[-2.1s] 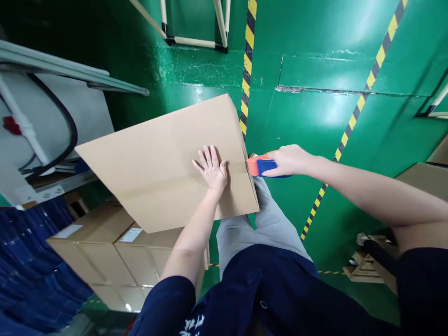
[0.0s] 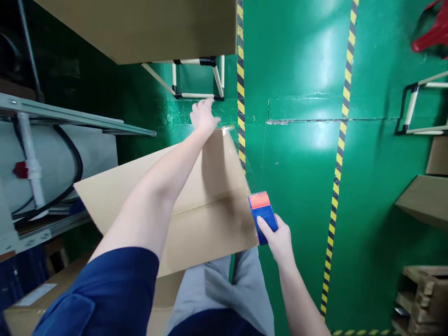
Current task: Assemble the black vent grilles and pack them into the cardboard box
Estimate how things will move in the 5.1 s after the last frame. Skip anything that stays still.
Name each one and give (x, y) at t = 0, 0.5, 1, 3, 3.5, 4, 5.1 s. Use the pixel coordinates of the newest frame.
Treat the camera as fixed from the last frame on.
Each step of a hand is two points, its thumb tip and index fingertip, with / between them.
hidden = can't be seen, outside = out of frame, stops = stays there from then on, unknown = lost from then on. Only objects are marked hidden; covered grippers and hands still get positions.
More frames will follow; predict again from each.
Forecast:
brown cardboard box: (182, 205) (183, 195) hidden (209, 177) (211, 184) (214, 192) (188, 200)
blue and orange tape dispenser: (262, 215) (268, 260) (268, 241) (193, 301) (219, 302) (201, 334) hidden
right hand: (257, 218)/(260, 221) (265, 266)/(269, 267) (267, 251)/(273, 254) (185, 315)/(196, 312) (213, 317)/(222, 308) (187, 323)/(202, 319) (41, 219)/(65, 205)

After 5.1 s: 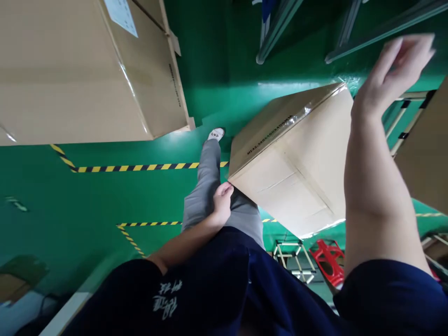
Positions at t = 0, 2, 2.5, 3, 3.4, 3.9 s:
brown cardboard box: (298, 159) (292, 171) (308, 153) (299, 166) (318, 193) (329, 190)
right hand: (408, 33)/(384, 44) (227, 150)/(227, 146) (308, 222)/(305, 216) (304, 230)/(301, 225) (303, 227)/(303, 222) (307, 224)/(302, 223)

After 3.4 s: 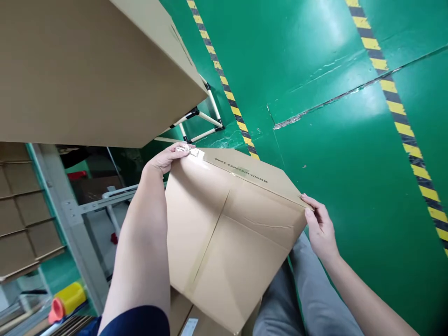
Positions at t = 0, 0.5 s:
brown cardboard box: (227, 229) (219, 219)
left hand: (190, 155)/(190, 150) (190, 148)/(180, 149)
right hand: (306, 210)/(303, 199) (302, 197)/(303, 202)

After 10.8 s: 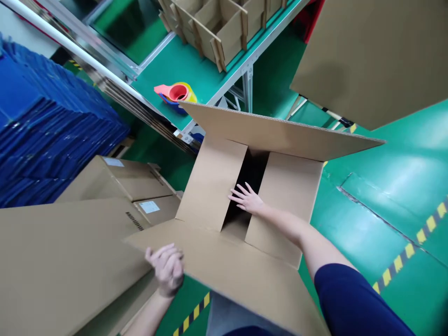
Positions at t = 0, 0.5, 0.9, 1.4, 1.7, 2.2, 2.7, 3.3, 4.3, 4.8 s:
blue and orange tape dispenser: (176, 95) (176, 95) (176, 95) (176, 95) (176, 95) (176, 95) (176, 95) (176, 95) (223, 175) (233, 190)
brown cardboard box: (245, 215) (301, 160) (306, 203) (282, 210) (281, 219) (264, 191) (282, 196) (278, 204) (268, 206) (264, 202)
left hand: (178, 264)/(186, 261) (272, 199)/(268, 211) (247, 251)/(248, 262) (256, 191)/(253, 188) (243, 197)/(233, 189) (264, 191)/(253, 179) (266, 186)/(257, 170) (265, 186)/(259, 172) (271, 181)/(263, 169) (246, 205)/(250, 200)
right hand: (237, 208)/(227, 200) (341, 125)/(347, 119) (383, 88)/(398, 87) (356, 169)/(352, 147) (315, 229)/(315, 209) (294, 221)/(300, 202) (302, 252)/(296, 233) (288, 225)/(276, 215) (229, 185)/(233, 178) (235, 196)/(244, 192)

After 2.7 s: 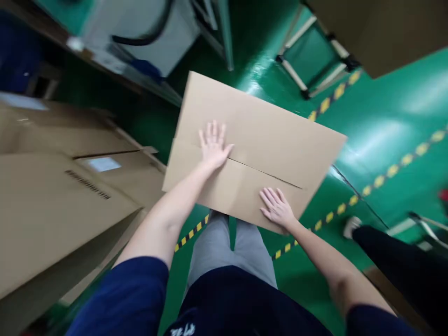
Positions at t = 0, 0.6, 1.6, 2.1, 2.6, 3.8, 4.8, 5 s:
blue and orange tape dispenser: outside outside (158, 130) (184, 151) (178, 149) (204, 155) (307, 184) (311, 187)
brown cardboard box: (245, 159) (237, 168) (229, 170) (218, 166) (214, 162) hidden (249, 149) (245, 148)
left hand: (231, 146)/(221, 127) (230, 147)/(224, 129) (235, 142)/(229, 125) (203, 168)/(210, 163) (163, 132)/(168, 137) unknown
right hand: (259, 209)/(258, 193) (248, 188)/(236, 179) (165, 145)/(179, 136) (186, 158)/(201, 154) (180, 156)/(198, 154) (202, 159)/(218, 161) (296, 187)/(307, 190) (304, 190)/(312, 191)

